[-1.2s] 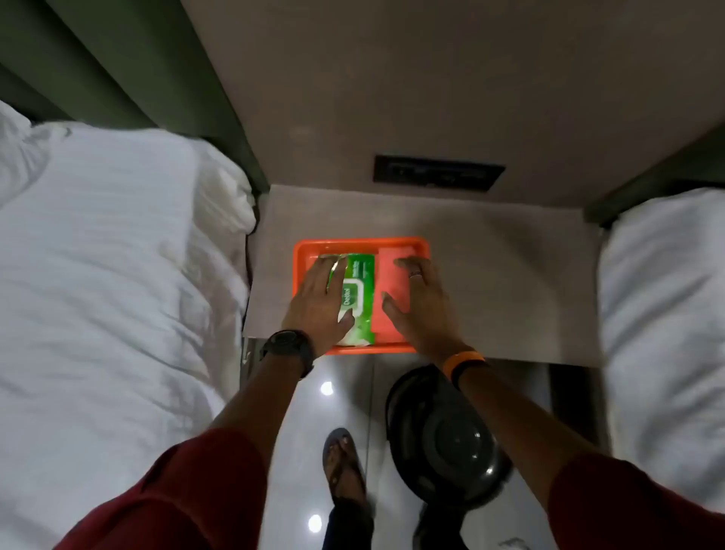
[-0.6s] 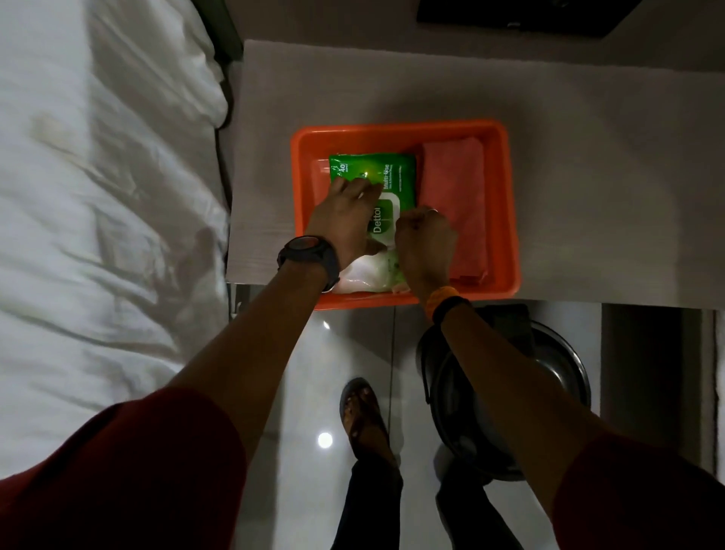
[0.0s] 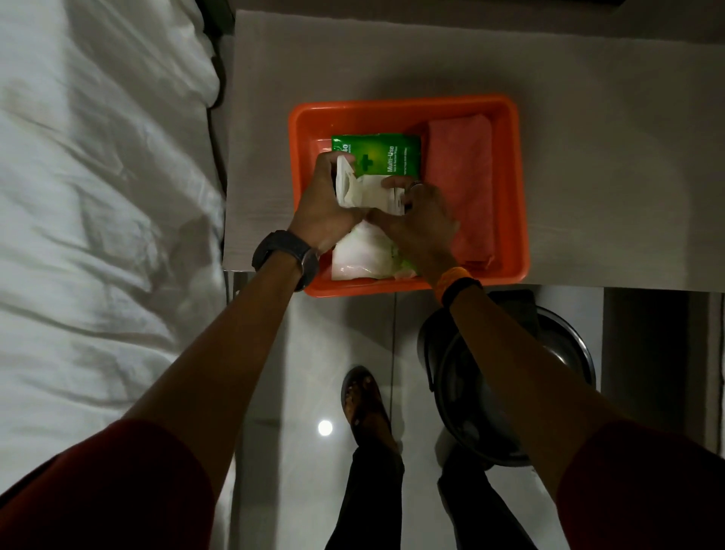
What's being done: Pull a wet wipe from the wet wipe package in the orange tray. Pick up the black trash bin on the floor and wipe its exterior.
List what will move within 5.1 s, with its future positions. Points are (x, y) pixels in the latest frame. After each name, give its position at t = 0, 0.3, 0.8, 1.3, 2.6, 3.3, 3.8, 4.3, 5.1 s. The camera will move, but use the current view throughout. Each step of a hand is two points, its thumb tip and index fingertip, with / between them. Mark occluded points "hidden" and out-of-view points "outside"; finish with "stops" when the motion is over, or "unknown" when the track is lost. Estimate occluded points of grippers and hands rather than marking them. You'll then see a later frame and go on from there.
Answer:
green wet wipe package: (375, 206) (375, 205) (374, 206) (345, 204) stops
white wet wipe: hidden (375, 196) (479, 201) (572, 328) (566, 375) (636, 390) (538, 349) (538, 356) (547, 372)
black pedal trash bin: (509, 380) (509, 380) (509, 380) (509, 380) (509, 387) (511, 403) (494, 394) (483, 405) (490, 399)
left hand: (362, 217)/(349, 163) (362, 218)/(351, 162) (393, 249)/(389, 193) (448, 262)/(424, 220) (560, 329)/(573, 322) (566, 436)/(542, 397) (522, 428)/(498, 393) (502, 414)/(484, 386) (554, 370)/(538, 376)
right hand: (362, 211)/(383, 190) (351, 216)/(384, 187) (466, 202)/(468, 207) (565, 363)/(573, 330) (577, 376)/(572, 345) (637, 402)/(654, 395) (539, 360)/(543, 342) (539, 360)/(529, 347) (552, 400)/(536, 373)

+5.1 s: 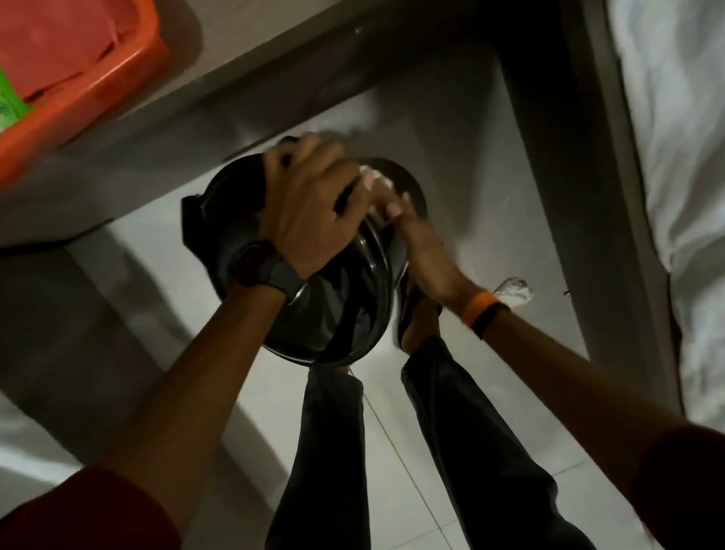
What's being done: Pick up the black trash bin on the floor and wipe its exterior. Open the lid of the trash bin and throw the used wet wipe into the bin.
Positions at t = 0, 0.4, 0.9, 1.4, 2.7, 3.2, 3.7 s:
white wet wipe: (375, 181) (396, 164) (387, 153) (371, 195) hidden hidden (449, 312)
black pedal trash bin: (312, 255) (327, 240) (324, 249) (312, 254) (304, 245) (327, 276) (306, 311)
left hand: (355, 172)/(346, 193) (290, 149)/(275, 185) (304, 166)/(297, 179) (340, 234)/(295, 254) (405, 278)/(413, 246) (402, 334)/(402, 258) (352, 283)/(304, 202)
right hand: (387, 214)/(373, 191) (397, 188)/(395, 165) (390, 160)/(390, 148) (374, 226)/(366, 194) (407, 270)/(403, 268) (427, 295)/(417, 292) (456, 327)/(460, 302)

